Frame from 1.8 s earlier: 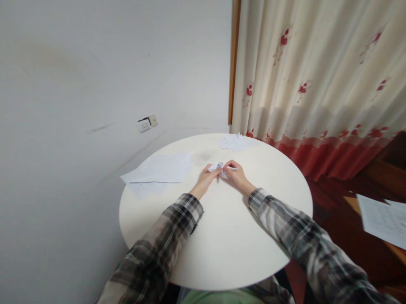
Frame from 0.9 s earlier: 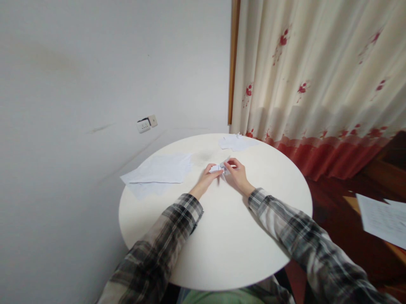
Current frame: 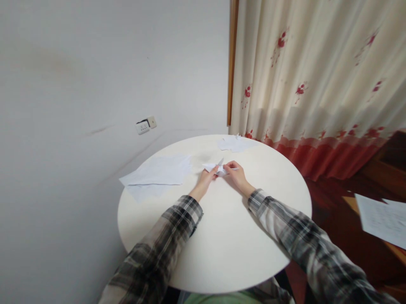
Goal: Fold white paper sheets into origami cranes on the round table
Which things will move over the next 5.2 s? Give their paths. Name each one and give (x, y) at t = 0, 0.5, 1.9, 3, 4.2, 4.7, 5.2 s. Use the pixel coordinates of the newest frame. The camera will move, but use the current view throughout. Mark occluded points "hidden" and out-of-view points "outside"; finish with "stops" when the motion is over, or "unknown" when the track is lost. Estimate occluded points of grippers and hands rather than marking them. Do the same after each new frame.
white origami paper crane: (219, 170) (220, 172) (226, 175) stops

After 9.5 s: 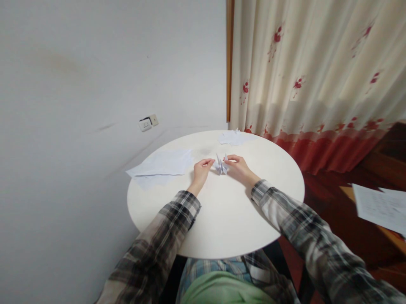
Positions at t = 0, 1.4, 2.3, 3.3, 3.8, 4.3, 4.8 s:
white origami paper crane: (221, 166) (219, 163) (218, 165) (210, 163) (212, 166) stops

